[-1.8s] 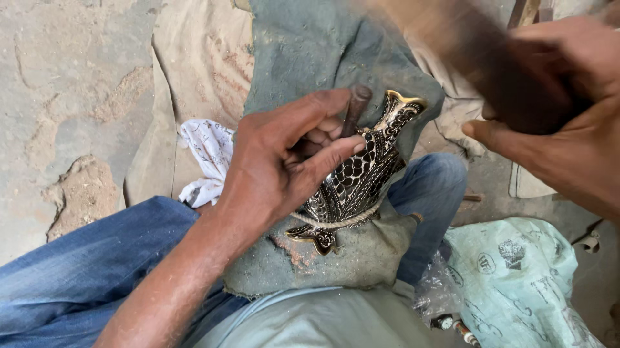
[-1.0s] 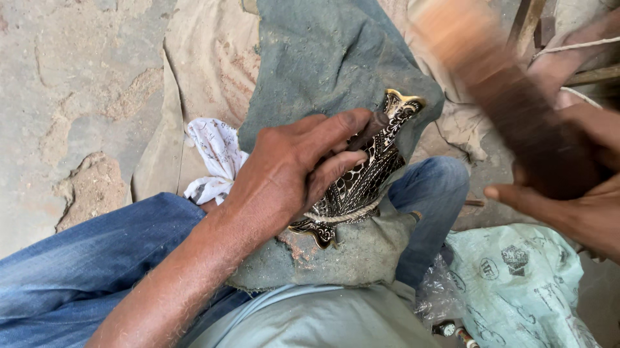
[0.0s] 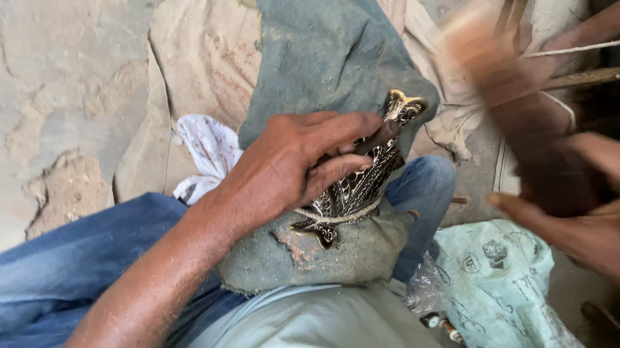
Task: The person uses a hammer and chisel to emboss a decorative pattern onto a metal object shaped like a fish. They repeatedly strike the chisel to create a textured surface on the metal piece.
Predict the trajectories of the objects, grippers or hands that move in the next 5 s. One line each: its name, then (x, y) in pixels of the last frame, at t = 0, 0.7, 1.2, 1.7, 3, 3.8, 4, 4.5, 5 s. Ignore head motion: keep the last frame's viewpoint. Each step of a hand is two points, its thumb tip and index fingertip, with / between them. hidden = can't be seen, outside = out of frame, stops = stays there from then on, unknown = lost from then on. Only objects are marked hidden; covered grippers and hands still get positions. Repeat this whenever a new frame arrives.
wooden mallet stick: (525, 116) (468, 170) (543, 176) (502, 149) (512, 139) (545, 154) (520, 131) (559, 141) (430, 193)
short metal chisel: (373, 141) (367, 150) (369, 168) (367, 171) (372, 168) (370, 169) (366, 171) (365, 172) (350, 156)
left hand: (369, 165)/(381, 125) (372, 179)/(362, 152) (369, 193)/(374, 158) (364, 195)/(372, 161) (368, 190)/(378, 157) (365, 193)/(369, 162) (362, 197)/(368, 163) (352, 201)/(360, 169) outside/(364, 335)
right hand: (504, 213)/(528, 190) (431, 216)/(440, 193) (480, 212)/(484, 184) (484, 206)/(493, 177) (483, 194)/(494, 163) (481, 187)/(489, 158) (488, 190)/(501, 161) (494, 188)/(511, 160) (404, 222)/(411, 199)

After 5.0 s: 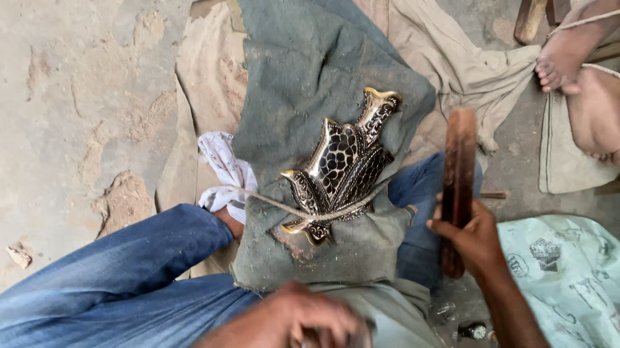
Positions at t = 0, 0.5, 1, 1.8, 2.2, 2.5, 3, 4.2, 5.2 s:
wooden mallet stick: (458, 189) (451, 195) (567, 182) (461, 145) (455, 108) (521, 74) (433, 113) (509, 138) (585, 119)
short metal chisel: (342, 156) (329, 142) (364, 143) (362, 139) (366, 138) (367, 139) (362, 137) (363, 134) (364, 113)
left hand: outside/(364, 332) (327, 175)/(325, 148) (360, 167)/(368, 124) (360, 162)/(371, 124) (364, 163)/(377, 124) (361, 166)/(368, 130) (362, 163)/(373, 124) (366, 157)/(379, 114) (369, 140)/(374, 98)
right hand: (431, 222)/(438, 197) (425, 220)/(433, 206) (481, 216)/(512, 176) (481, 201)/(474, 132) (464, 174)/(464, 95) (458, 164)/(473, 82) (463, 168)/(457, 102) (519, 191)/(537, 158) (509, 181)/(534, 151)

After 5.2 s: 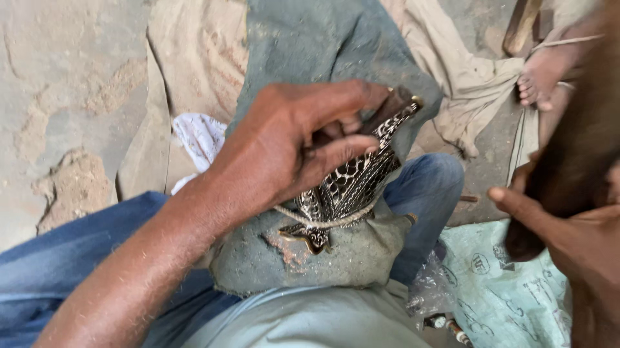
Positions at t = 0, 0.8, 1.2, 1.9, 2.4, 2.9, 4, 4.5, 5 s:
wooden mallet stick: (573, 140) (491, 134) (580, 155) (582, 162) (540, 108) (491, 137) (378, 160) (378, 162) (413, 160)
short metal chisel: (380, 116) (380, 131) (381, 129) (382, 130) (379, 127) (374, 136) hidden hidden (353, 100)
left hand: (382, 146)/(393, 100) (375, 158)/(393, 114) (377, 157)/(393, 110) (378, 154)/(395, 112) (376, 156)/(392, 116) (373, 159)/(382, 136) (429, 312)/(434, 299) (359, 295)/(360, 285) (353, 128)/(353, 99)
right hand: (496, 192)/(522, 165) (513, 178)/(524, 166) (511, 180)/(516, 175) (536, 174)/(557, 151) (513, 181)/(531, 162) (502, 197)/(511, 162) (355, 153)/(360, 139) (354, 155)/(356, 140) (389, 160)/(400, 147)

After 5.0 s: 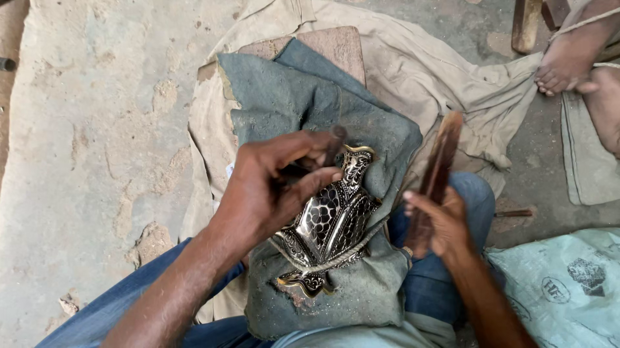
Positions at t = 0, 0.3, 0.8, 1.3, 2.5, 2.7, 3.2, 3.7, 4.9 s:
wooden mallet stick: (434, 184) (542, 164) (472, 119) (467, 128) (474, 99) (491, 97) (566, 122) (468, 115) (516, 125)
short metal chisel: (331, 152) (342, 143) (341, 150) (345, 145) (347, 145) (347, 145) (343, 144) stops
left hand: (336, 176)/(332, 150) (346, 172)/(331, 159) (347, 180)/(325, 165) (348, 172)/(335, 161) (353, 171)/(342, 159) (352, 172)/(341, 160) (350, 174)/(331, 164) (349, 164)/(333, 157) (348, 163)/(351, 128)
right hand: (407, 188)/(418, 173) (466, 206)/(488, 155) (516, 176)/(501, 130) (525, 161)/(503, 128) (508, 160)/(494, 128) (501, 151)/(496, 126) (512, 147)/(519, 126) (522, 160)/(513, 115) (479, 184)/(489, 163)

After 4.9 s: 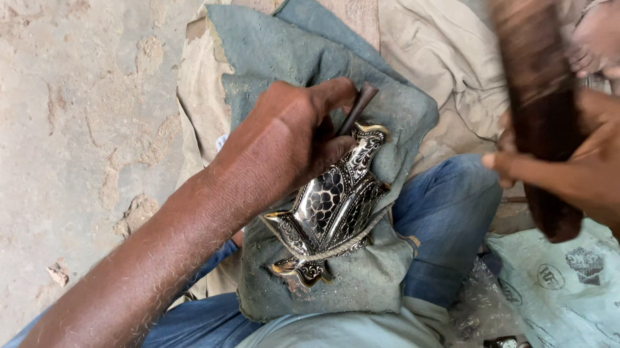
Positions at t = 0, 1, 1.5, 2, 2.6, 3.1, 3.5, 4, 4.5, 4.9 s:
wooden mallet stick: (541, 106) (526, 129) (573, 112) (491, 115) (487, 143) (578, 149) (552, 168) (542, 175) (516, 181) (521, 194)
short metal chisel: (353, 115) (359, 120) (351, 126) (355, 128) (364, 135) (372, 140) (375, 146) (380, 150) stops
left hand: (355, 141)/(361, 102) (359, 140)/(372, 109) (354, 150)/(353, 113) (358, 154)/(363, 113) (362, 161)/(374, 115) (364, 168)/(382, 125) (365, 169)/(387, 131) (367, 173)/(393, 135) (368, 177)/(398, 136) (372, 171)/(398, 132)
right hand: (491, 169)/(505, 147) (482, 198)/(493, 170) (492, 203)/(511, 165) (504, 211)/(525, 171) (492, 223)/(514, 199) (484, 232)/(512, 211) (489, 235)/(514, 211) (495, 240)/(523, 221) (495, 241)/(526, 218) (491, 245)/(523, 225)

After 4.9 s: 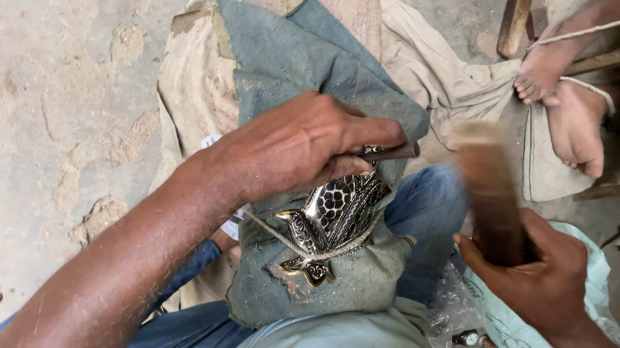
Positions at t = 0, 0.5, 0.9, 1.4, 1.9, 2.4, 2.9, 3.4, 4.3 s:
wooden mallet stick: (491, 198) (534, 147) (459, 166) (546, 198) (538, 201) (473, 206) (554, 191) (445, 159) (536, 139)
short metal chisel: (384, 154) (380, 132) (377, 138) (381, 158) (388, 170) (357, 149) (321, 179) (311, 190) (339, 164)
left hand: (378, 172)/(401, 137) (370, 158)/(392, 116) (380, 158)/(397, 121) (373, 182)/(402, 143) (379, 191)/(402, 161) (360, 176)/(364, 147) (339, 203)/(313, 190) (331, 200)/(306, 192) (348, 188)/(343, 161)
right hand: (467, 244)/(493, 225) (467, 222)/(478, 204) (456, 221)/(474, 199) (455, 257)/(473, 223) (460, 252)/(478, 237) (430, 247)/(441, 231) (483, 244)/(504, 205) (554, 194)/(541, 153) (476, 216)/(489, 191)

